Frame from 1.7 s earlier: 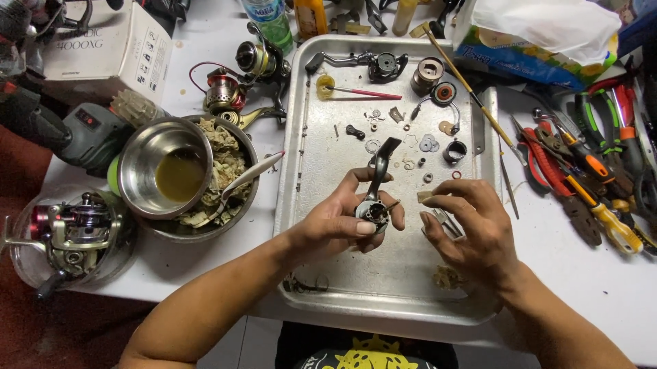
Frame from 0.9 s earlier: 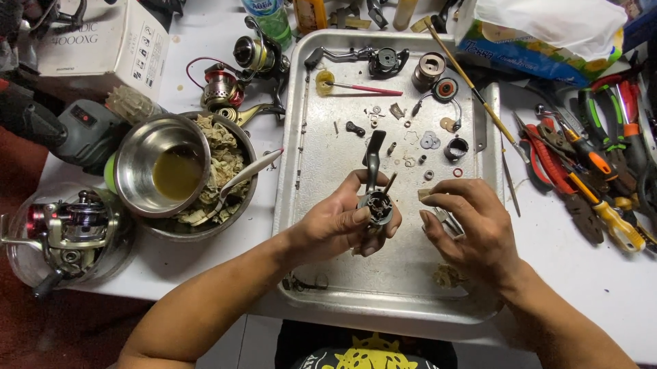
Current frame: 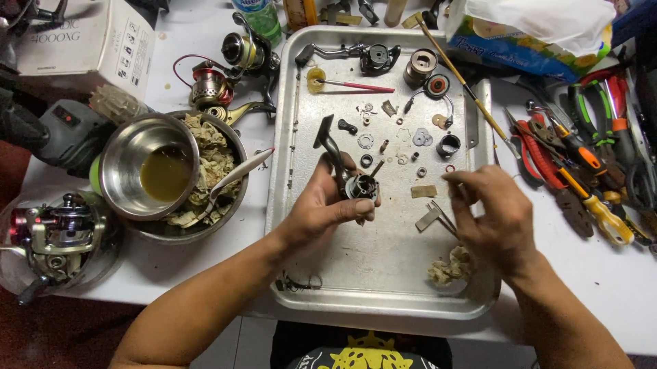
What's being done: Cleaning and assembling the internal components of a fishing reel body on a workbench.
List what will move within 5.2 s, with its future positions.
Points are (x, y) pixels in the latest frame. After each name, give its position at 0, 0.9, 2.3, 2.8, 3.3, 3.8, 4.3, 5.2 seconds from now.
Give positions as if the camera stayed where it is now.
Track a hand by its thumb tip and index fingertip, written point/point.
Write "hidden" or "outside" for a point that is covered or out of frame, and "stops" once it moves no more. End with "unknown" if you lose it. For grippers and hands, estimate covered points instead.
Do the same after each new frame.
black fishing reel body: (355, 182) (346, 171) (349, 187) (344, 185) (343, 176) (338, 173) (338, 181) (324, 173)
crumpled dirty tissue: (450, 268) (449, 280) (403, 277) stops
thin dark-handled screwdriver: hidden hidden hidden hidden (650, 113) (388, 205) (389, 217) (371, 209)
left hand: (367, 205)/(354, 168) (351, 190)/(353, 156) (348, 210)/(366, 163) (345, 208)/(363, 158) (339, 196)/(345, 164) (341, 197)/(347, 158) (358, 209)/(344, 158) (349, 192)/(322, 159)
right hand: (450, 185)/(445, 178) (452, 289)/(468, 276) (581, 150)/(588, 147) (547, 147)/(563, 140) (645, 119)/(642, 124) (416, 229)/(392, 201) (414, 238)/(388, 212) (380, 224)/(370, 203)

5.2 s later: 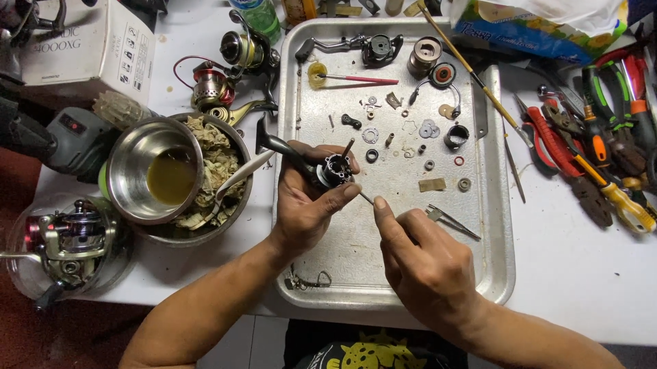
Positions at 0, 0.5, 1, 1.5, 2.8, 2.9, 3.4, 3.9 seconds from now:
black fishing reel body: (328, 171) (334, 176) (331, 175) (325, 173) (342, 205) (345, 211) stops
thin dark-handled screwdriver: (378, 206) (389, 213) (384, 213) (377, 211) (412, 183) (409, 182) (402, 193) (391, 198)
left hand: (355, 190)/(326, 157) (359, 198)/(334, 163) (361, 197)/(329, 165) (353, 194)/(327, 158) (345, 235)/(366, 176) (344, 244)/(369, 184) (333, 239)/(372, 188) (329, 232)/(379, 195)
right hand: (388, 221)/(377, 200) (410, 232)/(388, 206) (393, 226)/(382, 206) (393, 227)/(376, 204) (413, 199)/(399, 171) (411, 199)/(397, 174) (405, 205)/(390, 183) (412, 211)/(397, 192)

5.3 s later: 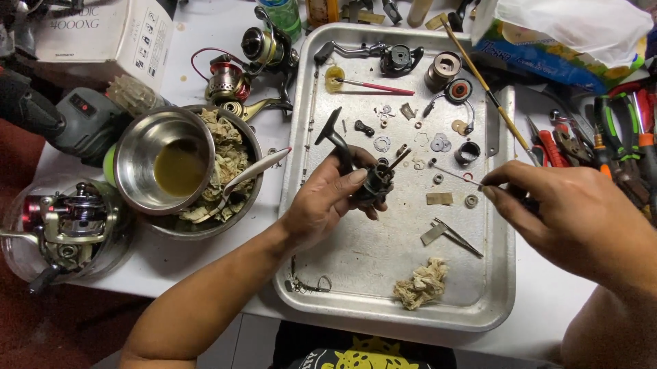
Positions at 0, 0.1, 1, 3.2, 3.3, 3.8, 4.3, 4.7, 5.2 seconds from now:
black fishing reel body: (368, 181) (364, 182) (352, 190) (425, 205) (422, 210) (411, 254) (371, 195) (362, 186) (351, 187)
thin dark-handled screwdriver: (483, 186) (509, 175) hidden hidden hidden hidden hidden hidden hidden
yellow screwdriver with orange shaft: (622, 224) (622, 224) (622, 224) (622, 224) (622, 224) (622, 224) (622, 224) (635, 237) (608, 215)
left hand: (361, 178)/(372, 165) (361, 178)/(368, 167) (366, 212)/(386, 165) unknown
right hand: (491, 199)/(490, 187) (518, 184)/(523, 179) (607, 174)/(622, 174) (486, 166)/(483, 199) (480, 172)/(493, 208) (442, 180)/(459, 224) (612, 214)/(630, 208) (615, 226)/(626, 219) (592, 237)/(615, 224)

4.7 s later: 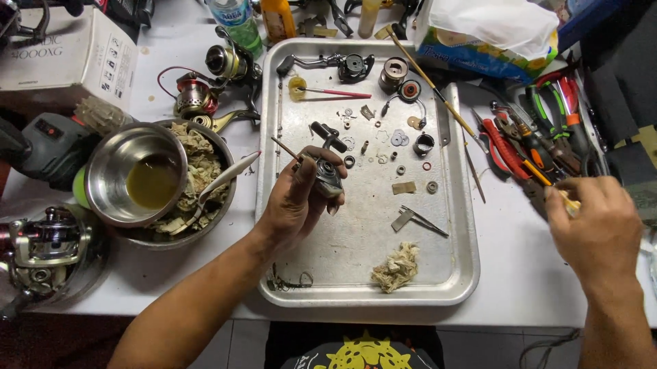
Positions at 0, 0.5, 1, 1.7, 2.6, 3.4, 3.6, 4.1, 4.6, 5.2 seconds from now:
black fishing reel body: (325, 174) (315, 176) (313, 176) (303, 167) (301, 202) (193, 186) (186, 189) (178, 192) (193, 196) (218, 200)
crumpled dirty tissue: (395, 268) (395, 268) (395, 268) (395, 268) (395, 268) (317, 250) (310, 193) hidden hidden (419, 276)
yellow screwdriver with orange shaft: (560, 195) (539, 181) (554, 195) (395, 186) (332, 211) (256, 176) (252, 175) (247, 177) (258, 185) (282, 191)
left hand: (309, 163)/(334, 164) (309, 175)/(320, 161) (297, 164)/(321, 167) (316, 171)/(318, 156) (328, 221)/(318, 192) (217, 207)/(216, 176) (206, 210)/(209, 176) (198, 216)/(201, 179) (214, 217)/(213, 181) (241, 217)/(239, 184)
right hand: (552, 192)/(559, 186) (536, 206)/(553, 192) (559, 203)/(577, 189) (413, 199)/(403, 184) (386, 256)/(386, 218) (327, 246)/(320, 239) (323, 208)/(314, 197) (283, 194)/(294, 196) (350, 205)/(356, 193) (428, 278)/(435, 277)

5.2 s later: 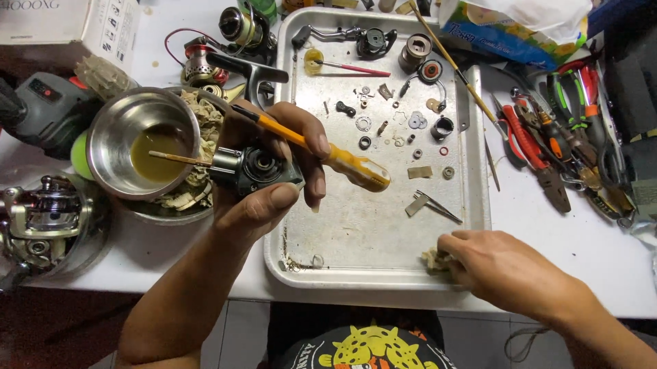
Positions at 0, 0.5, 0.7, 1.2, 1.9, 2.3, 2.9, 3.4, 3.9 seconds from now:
black fishing reel body: (260, 166) (265, 160) (272, 167) (267, 161) (254, 158) (246, 156) (246, 155) (314, 156) (322, 142)
crumpled dirty tissue: (435, 261) (352, 221) (342, 230) (314, 251) (278, 251) (347, 194) hidden hidden (346, 128)
yellow screwdriver with orange shaft: (338, 158) (340, 156) (348, 164) (341, 158) (331, 155) (326, 151) (326, 150) (375, 164) (408, 189)
left hand: (285, 187)/(281, 150) (288, 186)/(284, 148) (297, 191)/(290, 148) (293, 187)/(288, 134) (278, 181)/(271, 124) (271, 180)/(265, 140) (273, 179)/(263, 139) (339, 170)/(331, 145) (332, 128)/(331, 127)
right hand: (445, 265)/(451, 263) (364, 232)/(364, 224) (400, 193)/(400, 190) (332, 256)/(331, 249) (295, 248)/(299, 248) (359, 203)/(358, 197) (339, 172)/(329, 148) (382, 189)/(375, 180) (411, 200)/(410, 197)

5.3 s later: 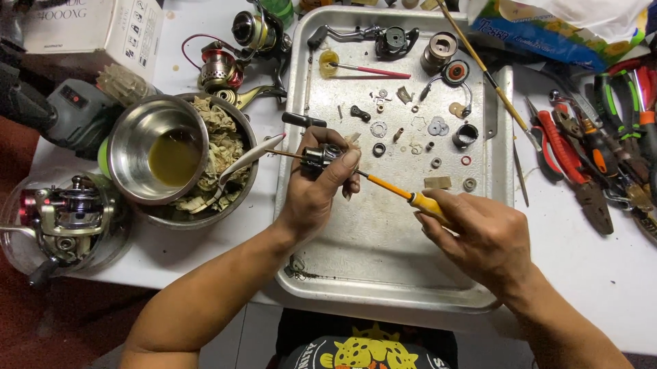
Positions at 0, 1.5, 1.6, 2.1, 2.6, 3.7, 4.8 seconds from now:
black fishing reel body: (326, 159) (331, 166) (331, 167) (332, 166) (333, 168) (337, 168) (343, 171)
yellow screwdriver with orange shaft: (420, 201) (428, 205) (427, 205) (432, 207) (425, 206) (424, 210) (421, 212)
left hand: (353, 152)/(343, 144) (358, 161)/(350, 151) (360, 164)/(351, 152) (360, 163)/(351, 154) (363, 169)/(352, 155) (366, 169)/(356, 158) (373, 175)/(362, 162)
right hand: (422, 215)/(426, 199) (460, 190)/(429, 187) (449, 196)/(425, 206) (436, 213)/(436, 194) (425, 208)/(424, 203) (418, 218)/(421, 207) (412, 222)/(423, 205)

